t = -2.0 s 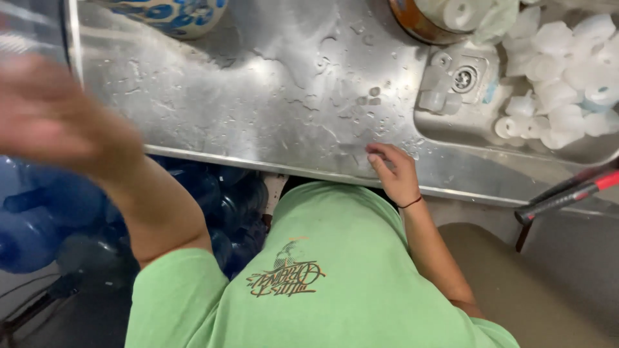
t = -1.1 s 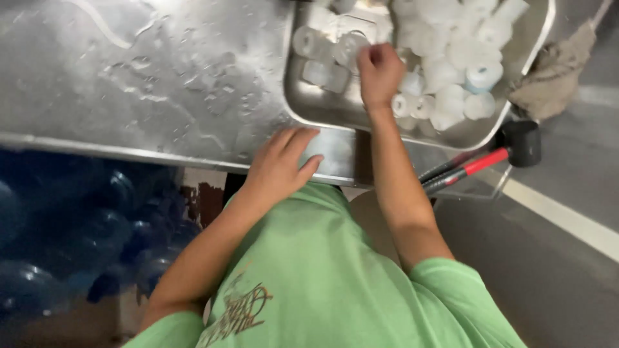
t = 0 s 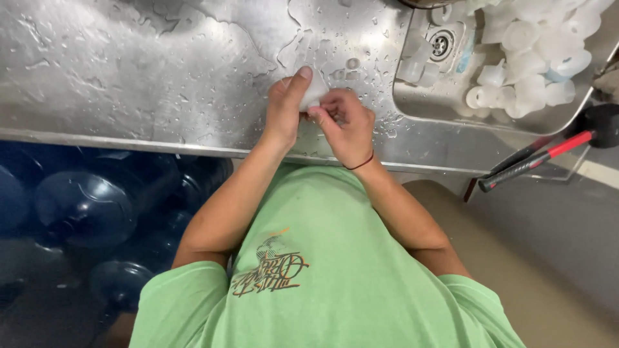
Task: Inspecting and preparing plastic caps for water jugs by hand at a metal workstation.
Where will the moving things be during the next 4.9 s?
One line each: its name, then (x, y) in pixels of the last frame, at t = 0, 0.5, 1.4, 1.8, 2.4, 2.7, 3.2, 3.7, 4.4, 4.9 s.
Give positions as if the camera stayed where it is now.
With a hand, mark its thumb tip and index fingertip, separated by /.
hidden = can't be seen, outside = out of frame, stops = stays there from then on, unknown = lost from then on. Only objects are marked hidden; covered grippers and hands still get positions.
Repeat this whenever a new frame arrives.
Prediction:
translucent white jug cap: (312, 91) (298, 100) hidden hidden hidden hidden hidden hidden hidden hidden
translucent white jug cap: hidden hidden hidden (481, 7) (381, 134) (312, 141) (282, 114) (315, 104) (267, 92) hidden
small translucent plastic plug: hidden hidden hidden hidden hidden hidden (333, 102) (319, 121) hidden hidden
left hand: (303, 70)/(310, 94) (303, 90)/(308, 95) (406, 152)/(395, 128) (449, 147)/(441, 121) (388, 150)/(388, 105) (323, 155)/(305, 110) (299, 129)/(265, 91) (315, 88)/(315, 110) (296, 98)/(245, 64) (283, 67)/(241, 27)
right hand: (310, 108)/(326, 98) (298, 109)/(300, 89) (454, 57)/(462, 40) (477, 43)/(480, 19) (377, 165)/(376, 137) (328, 151)/(316, 136) (324, 106)/(330, 91) (318, 125)/(326, 119) (331, 134)/(333, 98) (402, 125)/(394, 120)

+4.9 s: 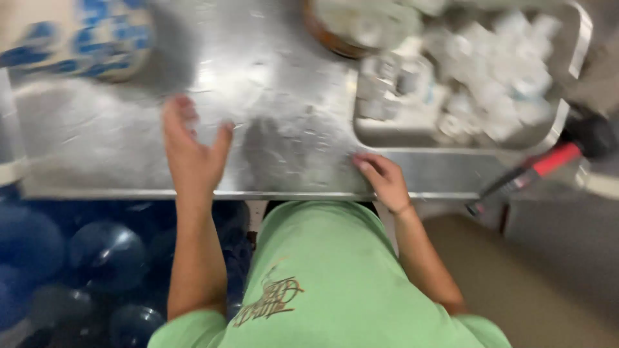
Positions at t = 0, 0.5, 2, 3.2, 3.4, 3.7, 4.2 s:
translucent white jug cap: hidden (433, 42) (229, 140) (265, 160) (259, 157) (219, 143) hidden
left hand: (228, 128)/(189, 103) (379, 183)/(370, 164) (219, 132)/(234, 127) (277, 151)/(280, 169) (270, 150)/(279, 166) (238, 152)/(201, 131) (159, 63)/(138, 50)
right hand: (363, 163)/(358, 160) (420, 62)/(426, 50) (299, 103)/(293, 104) (259, 170)/(261, 144) (254, 166)/(257, 147) (301, 148)/(295, 124) (382, 180)/(379, 171)

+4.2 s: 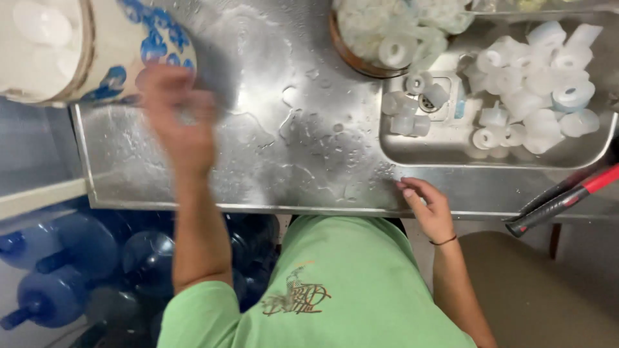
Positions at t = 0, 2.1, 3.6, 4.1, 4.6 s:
left hand: (203, 92)/(187, 82) (385, 180)/(385, 174) (355, 182)/(354, 178) (428, 89)/(429, 71) (313, 91)/(298, 67)

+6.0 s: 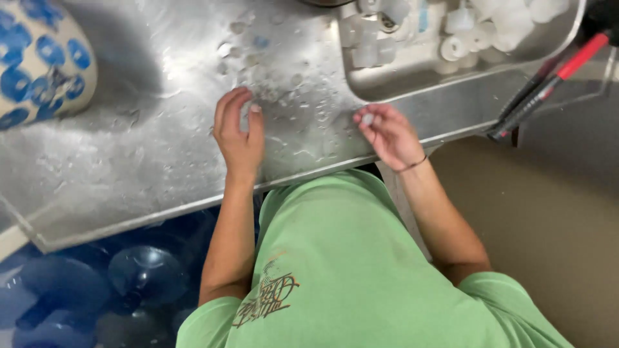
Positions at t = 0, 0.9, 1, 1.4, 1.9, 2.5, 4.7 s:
translucent white jug cap: hidden (431, 40) (440, 64) (425, 116) (363, 122) (312, 148) hidden
small translucent plastic plug: (368, 119) (486, 110) (480, 97) (440, 125) (383, 131) hidden hidden
left hand: (253, 105)/(251, 94) (420, 55)/(440, 23) (432, 84)/(449, 45) (427, 135)/(425, 89) (361, 108)/(353, 97) (311, 133)/(307, 111) unknown
right hand: (374, 121)/(370, 107) (485, 113)/(490, 107) (483, 101)/(482, 93) (444, 113)/(444, 108) (386, 138)/(384, 121) (315, 165)/(313, 130) (389, 96)/(372, 83)

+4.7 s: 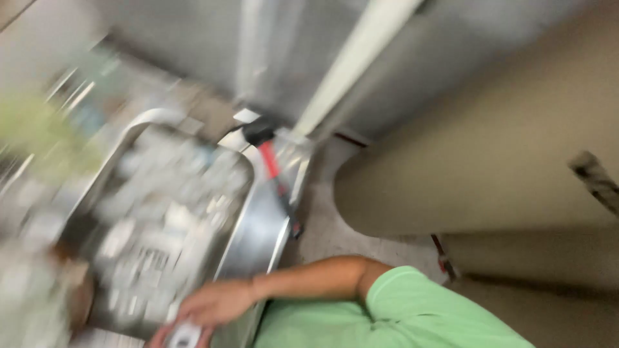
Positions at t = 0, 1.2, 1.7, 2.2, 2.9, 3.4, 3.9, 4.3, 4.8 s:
right hand: (189, 323)/(174, 323) outside outside outside outside outside outside outside (198, 337)/(192, 330)

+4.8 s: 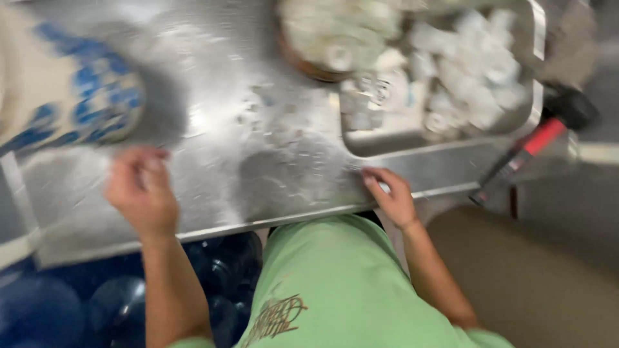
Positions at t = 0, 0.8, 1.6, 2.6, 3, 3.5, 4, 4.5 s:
translucent white jug cap: hidden (349, 169) (229, 191) (210, 197) (64, 201) hidden hidden hidden
translucent white jug cap: hidden hidden hidden hidden hidden hidden (407, 52) (316, 176)
left hand: (153, 157)/(162, 159) (371, 181)/(335, 152) (206, 181)/(231, 179) (201, 191)/(201, 191) (57, 203)/(41, 195) (47, 164)/(40, 164) (340, 223)/(333, 206) (340, 187)/(308, 163)
right hand: (368, 177)/(365, 169) (366, 168)/(354, 150) (238, 184)/(234, 179) (245, 212)/(239, 184) (346, 154)/(344, 137) (386, 163)/(382, 157) (402, 78)/(406, 78) (325, 160)/(331, 172)

